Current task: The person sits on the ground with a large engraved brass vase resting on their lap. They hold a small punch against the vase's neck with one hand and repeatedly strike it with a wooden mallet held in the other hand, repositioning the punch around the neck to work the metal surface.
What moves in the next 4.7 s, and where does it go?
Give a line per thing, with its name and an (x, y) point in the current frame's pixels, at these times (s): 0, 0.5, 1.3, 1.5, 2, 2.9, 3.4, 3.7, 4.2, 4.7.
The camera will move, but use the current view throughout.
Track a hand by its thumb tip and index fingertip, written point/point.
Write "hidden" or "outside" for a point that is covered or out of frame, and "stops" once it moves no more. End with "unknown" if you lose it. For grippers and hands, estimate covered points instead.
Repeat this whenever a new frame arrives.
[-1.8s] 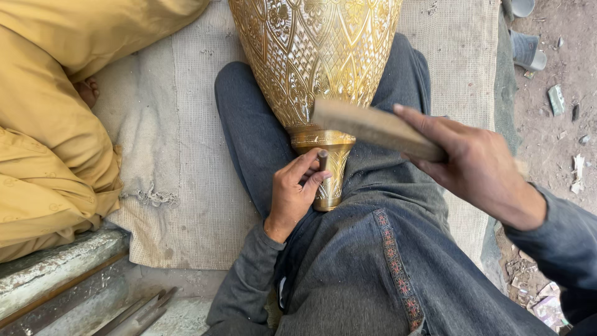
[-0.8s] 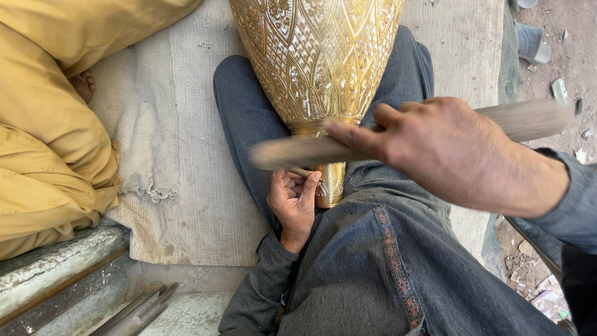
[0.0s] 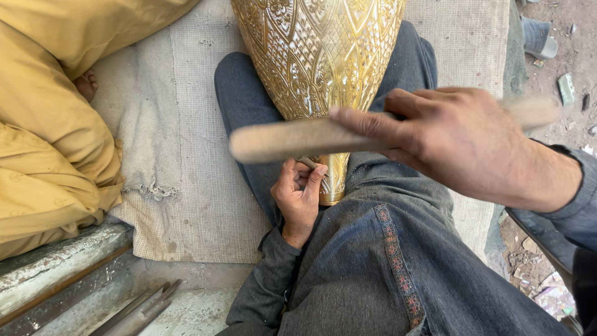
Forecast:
wooden mallet stick: (396, 129) (418, 118) (406, 117) (443, 136) (427, 139) (437, 158) (442, 138) (445, 158) (418, 140) (429, 141)
small metal punch: (311, 164) (303, 162) (320, 153) (325, 155) (329, 155) (353, 153) (342, 151) (337, 153) (311, 161) (315, 163)
left hand: (322, 169)/(304, 151) (317, 162)/(296, 145) (331, 162)/(320, 142) (335, 162)/(322, 137) (337, 164)/(328, 139) (350, 168)/(356, 139) (345, 163)/(345, 135) (342, 164)/(337, 136) (326, 164)/(306, 149) (333, 162)/(320, 153)
right hand: (383, 158)/(342, 116) (397, 126)/(355, 103) (412, 151)/(389, 105) (419, 160)/(393, 114) (426, 169)/(417, 112) (429, 182)/(436, 147) (422, 173)/(429, 132) (424, 176)/(408, 129) (409, 162)/(390, 113) (409, 169)/(379, 129)

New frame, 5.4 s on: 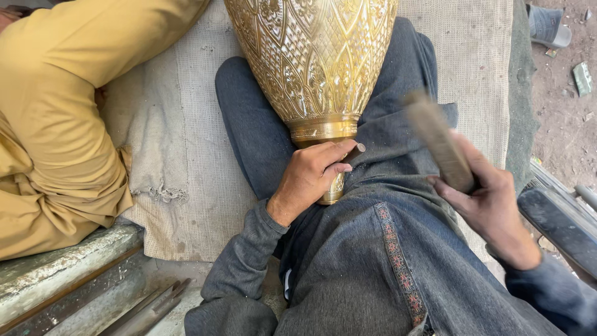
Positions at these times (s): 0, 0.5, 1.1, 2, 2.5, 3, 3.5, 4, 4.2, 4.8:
wooden mallet stick: (446, 156) (435, 169) (442, 151) (425, 131) (396, 132) (411, 127) (435, 152) (439, 164) (446, 155) (433, 147)
small metal punch: (353, 154) (342, 157) (347, 155) (308, 159) (312, 159) (323, 148) (341, 152) (342, 152) (336, 149) (321, 159)
left hand: (351, 169)/(353, 143) (338, 166)/(347, 141) (345, 169)/(351, 139) (322, 161)/(303, 145) (326, 160)/(306, 144) (334, 157)/(320, 134) (342, 162)/(345, 139) (344, 163)/(346, 136) (342, 160)/(337, 133) (334, 167)/(324, 146)
right hand: (432, 184)/(453, 125) (429, 187)/(439, 139) (430, 172)/(435, 135) (401, 153)/(365, 113) (395, 162)/(359, 113) (405, 161)/(390, 100) (425, 182)/(430, 125) (428, 184)/(421, 139) (432, 177)/(419, 128) (423, 165)/(408, 116)

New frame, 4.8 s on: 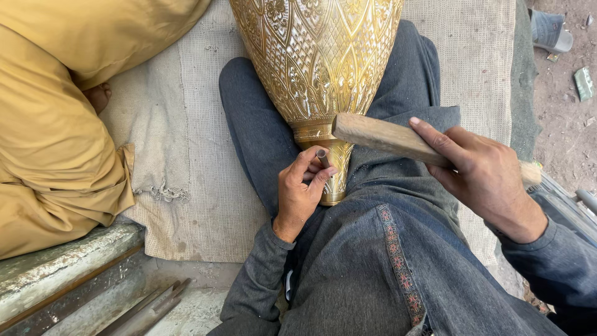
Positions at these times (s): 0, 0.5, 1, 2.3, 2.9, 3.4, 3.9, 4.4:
wooden mallet stick: (436, 149) (432, 148) (453, 153) (454, 159) (451, 162) (442, 172) (430, 144) (446, 171)
small metal punch: (324, 161) (333, 160) (327, 163) (324, 171) (355, 163) (341, 152) (336, 159) (344, 163)
left hand: (336, 168)/(326, 147) (342, 169)/(338, 143) (339, 169)/(329, 153) (339, 173)/(330, 162) (354, 179)/(357, 151) (343, 163)/(342, 140) (342, 171)/(337, 145) (347, 175)/(346, 146)
right hand: (425, 167)/(411, 118) (422, 169)/(401, 133) (424, 174)/(393, 137) (427, 175)/(390, 140) (440, 191)/(450, 140) (433, 196)/(441, 145) (421, 173)/(426, 112) (437, 191)/(425, 145)

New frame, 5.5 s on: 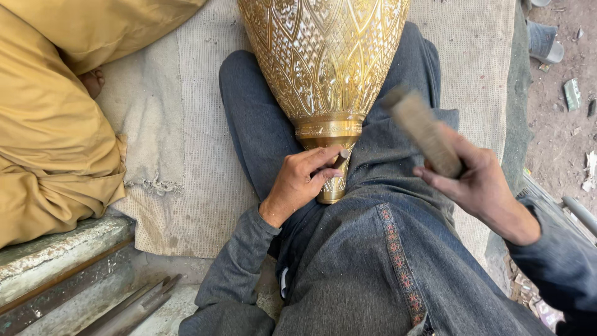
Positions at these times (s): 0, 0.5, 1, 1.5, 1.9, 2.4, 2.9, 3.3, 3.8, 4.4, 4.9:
wooden mallet stick: (432, 142) (438, 137) (425, 141) (423, 133) (438, 141) (443, 137) (417, 135) (451, 152) (452, 173) (443, 162) (444, 159)
small metal punch: (340, 161) (311, 164) (321, 165) (330, 165) (317, 168) (316, 168) (325, 168) (329, 163) (344, 164) (349, 167) (258, 142)
left hand: (340, 173)/(342, 146) (324, 171)/(306, 146) (331, 175)/(322, 152) (338, 175)/(332, 148) (330, 173)/(317, 155) (326, 175)/(310, 156) (336, 174)/(325, 155) (337, 172)/(328, 150) (347, 176)/(345, 150) (347, 179)/(350, 156) (268, 149)/(253, 136)
right hand: (418, 176)/(424, 123) (403, 158)/(372, 121) (406, 174)/(390, 106) (411, 160)/(411, 100) (407, 171)/(374, 130) (409, 167)/(379, 120) (406, 169)/(401, 98) (417, 172)/(393, 127) (424, 193)/(415, 143) (434, 189)/(435, 137) (408, 186)/(414, 176)

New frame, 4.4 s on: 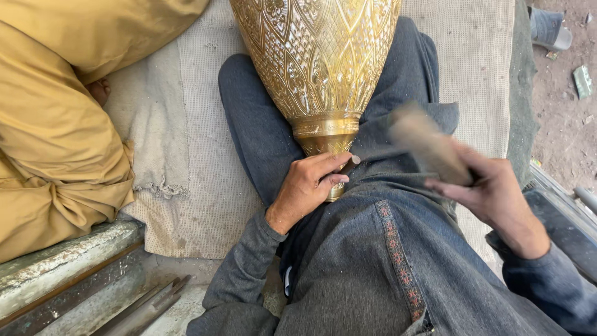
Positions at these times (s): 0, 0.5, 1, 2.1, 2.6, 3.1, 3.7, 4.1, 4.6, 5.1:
wooden mallet stick: (443, 157) (445, 154) (491, 113) (428, 149) (443, 155) (441, 149) (439, 165) (431, 166) (434, 162) (441, 151)
small metal punch: (349, 165) (259, 144) (317, 127) (360, 139) (362, 140) (359, 141) stops
left hand: (347, 177)/(350, 155) (270, 150)/(254, 138) (327, 136)/(318, 114) (357, 157)/(366, 127) (359, 157)/(367, 130) (355, 160)/(363, 134) (356, 156)/(363, 127) stops
right hand: (434, 184)/(435, 133) (409, 183)/(416, 172) (460, 148)/(483, 127) (424, 180)/(438, 140) (433, 174)/(450, 132) (429, 179)/(442, 148) (431, 185)/(438, 145) (423, 190)/(431, 151) (425, 188)/(433, 147) (434, 185)/(449, 141)

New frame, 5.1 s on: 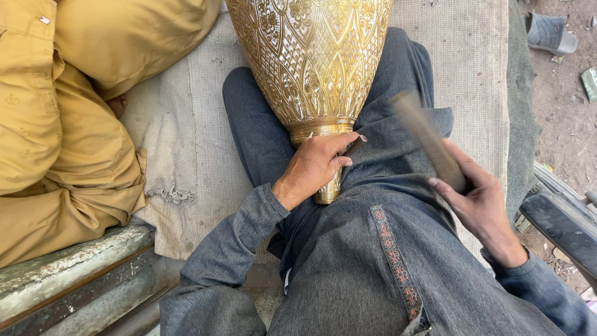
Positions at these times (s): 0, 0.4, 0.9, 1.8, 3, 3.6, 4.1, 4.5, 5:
wooden mallet stick: (438, 154) (437, 170) (434, 155) (435, 165) (446, 149) (438, 147) (428, 156) (443, 145) (438, 146)
right hand: (433, 188)/(446, 144) (431, 193)/(431, 152) (428, 189)/(442, 141) (425, 192)/(430, 147) (429, 178)/(450, 132) (427, 181)/(451, 134) (425, 189)/(427, 146) (431, 175)/(457, 127) (428, 180)/(451, 133)

